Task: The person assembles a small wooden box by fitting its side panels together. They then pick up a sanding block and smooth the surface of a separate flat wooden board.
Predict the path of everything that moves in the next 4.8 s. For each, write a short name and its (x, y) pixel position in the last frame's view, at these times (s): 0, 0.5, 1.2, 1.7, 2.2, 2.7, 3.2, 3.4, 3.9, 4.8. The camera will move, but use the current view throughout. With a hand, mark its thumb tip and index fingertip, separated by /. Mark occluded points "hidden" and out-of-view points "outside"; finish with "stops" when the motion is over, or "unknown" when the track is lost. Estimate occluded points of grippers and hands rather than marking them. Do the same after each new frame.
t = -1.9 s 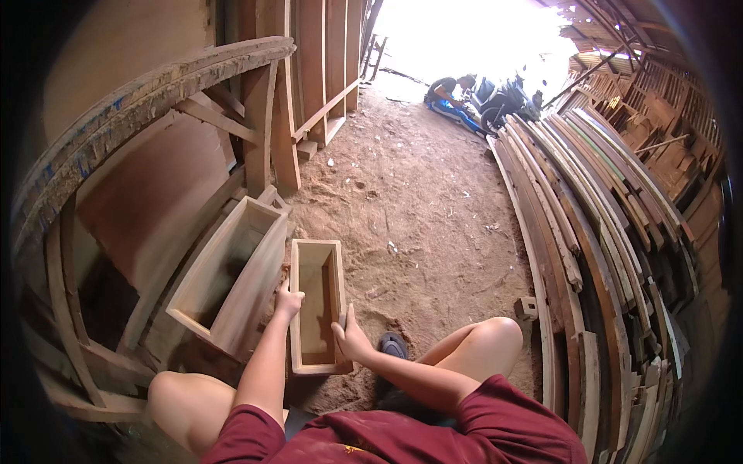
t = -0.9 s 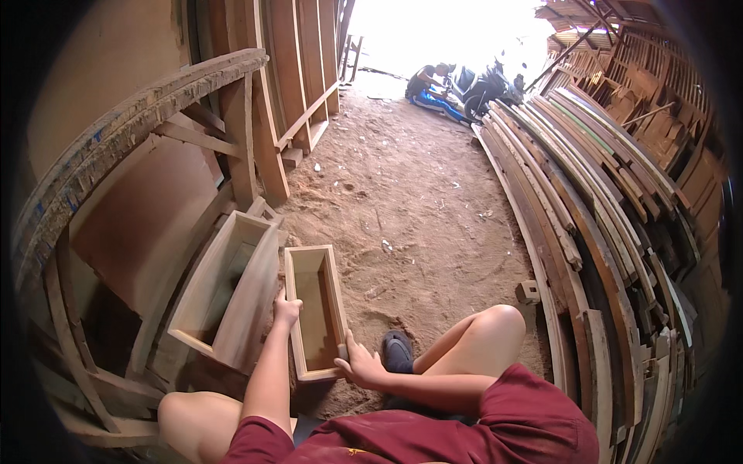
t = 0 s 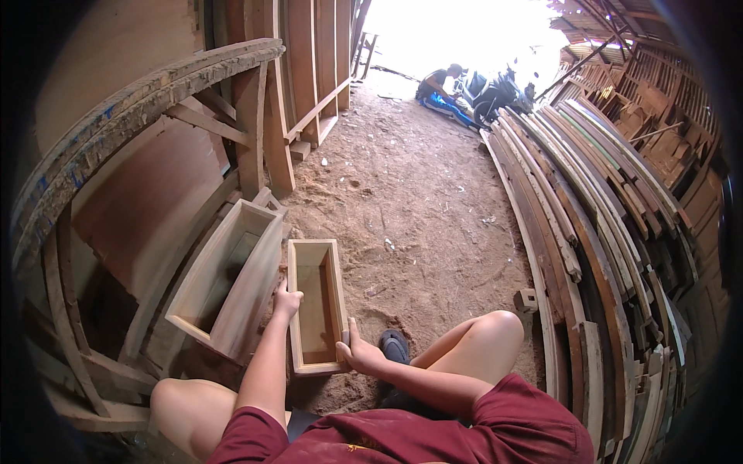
folded piece of sandpaper: (346, 338) (340, 324) (337, 298) (331, 258) (342, 260) (337, 256) (338, 255) (337, 258) (338, 259) (334, 252)
right hand: (340, 343)/(358, 319) (335, 334)/(355, 311) (336, 298)/(354, 280) (330, 242)/(347, 236) (336, 257)/(342, 244) (334, 243)/(341, 233) (334, 244)/(340, 237) (333, 245)/(339, 238) (336, 247)/(343, 241) (335, 236)/(343, 233)

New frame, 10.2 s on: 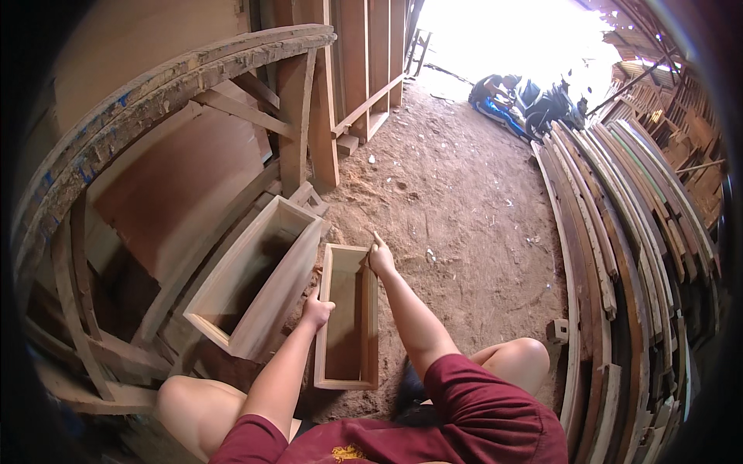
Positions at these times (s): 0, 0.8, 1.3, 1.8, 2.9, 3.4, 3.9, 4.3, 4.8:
folded piece of sandpaper: (366, 259) (355, 262) (364, 261) (369, 280) (373, 355) (376, 343) (371, 341) (369, 337) (374, 348)
left hand: (331, 305)/(324, 282) (325, 305)/(316, 281) (328, 304)/(320, 280) (322, 305)/(306, 286) (330, 301)/(319, 286) stops
right hand: (372, 244)/(374, 231) (365, 245)/(367, 234) (369, 247)/(369, 235) (364, 271)/(366, 257) (375, 347)/(381, 330) (375, 337)/(382, 320) (373, 334)/(382, 318) (369, 334)/(381, 317) (370, 347)/(385, 328)

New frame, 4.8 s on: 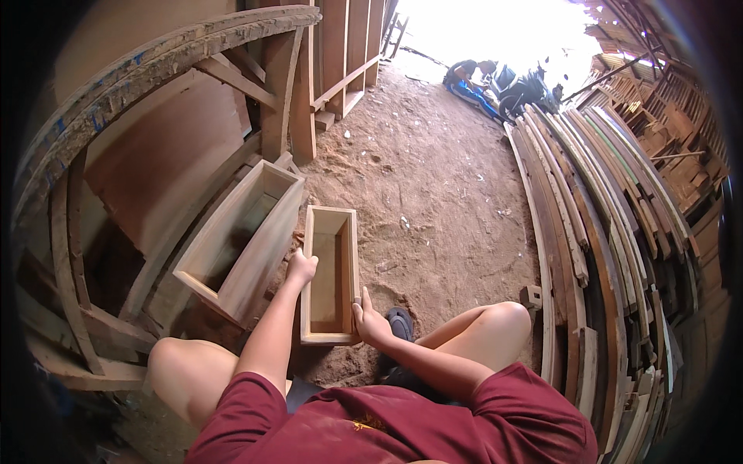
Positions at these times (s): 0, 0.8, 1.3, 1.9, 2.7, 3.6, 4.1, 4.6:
right hand: (354, 302)/(367, 285) (352, 308)/(366, 288) (350, 297)/(367, 280) (347, 315)/(364, 291) (347, 305)/(366, 282) (347, 318)/(363, 293) (345, 311)/(361, 287) (348, 309)/(367, 285)

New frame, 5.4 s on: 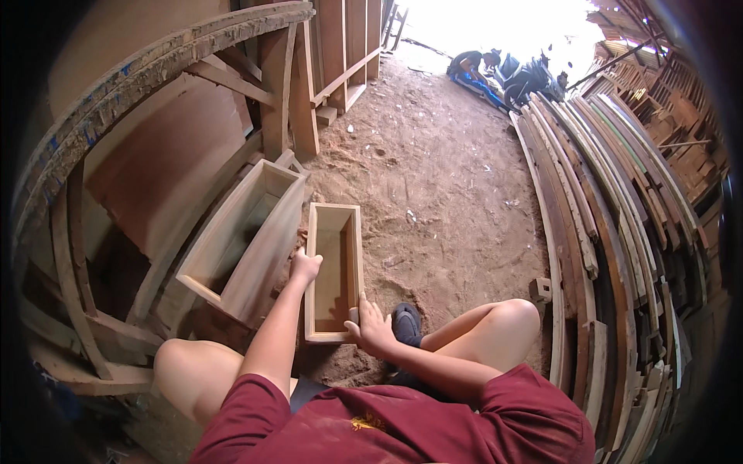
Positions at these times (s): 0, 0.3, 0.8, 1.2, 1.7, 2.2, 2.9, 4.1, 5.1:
folded piece of sandpaper: (354, 314) (353, 310) (363, 288) (362, 291) (353, 315) (359, 287) (375, 298) (376, 308) (372, 324)
right hand: (346, 323)/(366, 295) (348, 315)/(365, 287) (354, 298)/(374, 272) (355, 303)/(372, 276) (351, 319)/(362, 288) (353, 296)/(369, 267) (373, 304)/(375, 293) (372, 306)/(374, 305) (362, 327)/(366, 331)

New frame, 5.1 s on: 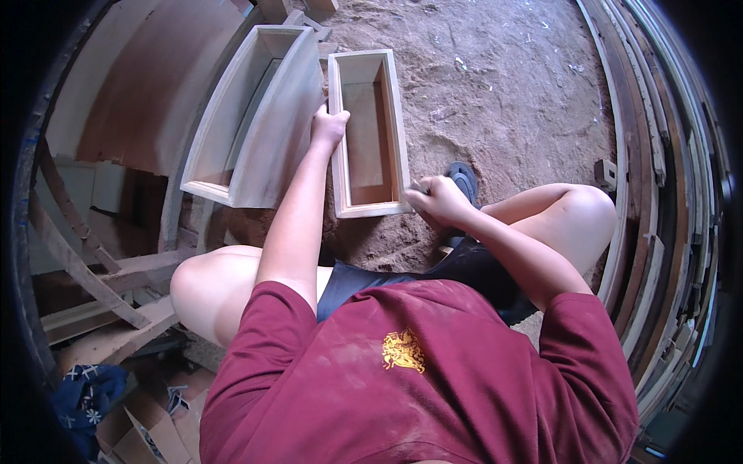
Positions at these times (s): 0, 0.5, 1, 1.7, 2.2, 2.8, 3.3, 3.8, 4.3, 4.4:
folded piece of sandpaper: (419, 191) (407, 165) (400, 95) (394, 67) (387, 68) (380, 85) (382, 88) (387, 82) (387, 73) (387, 68)
right hand: (406, 196)/(411, 199) (402, 159)/(419, 161) (398, 75)/(412, 82) (393, 47)/(401, 50) (389, 49)/(396, 53) (390, 58)/(387, 66) (381, 62)/(380, 61) (387, 58)/(391, 55) (389, 52)/(395, 50) (392, 47)/(397, 47)

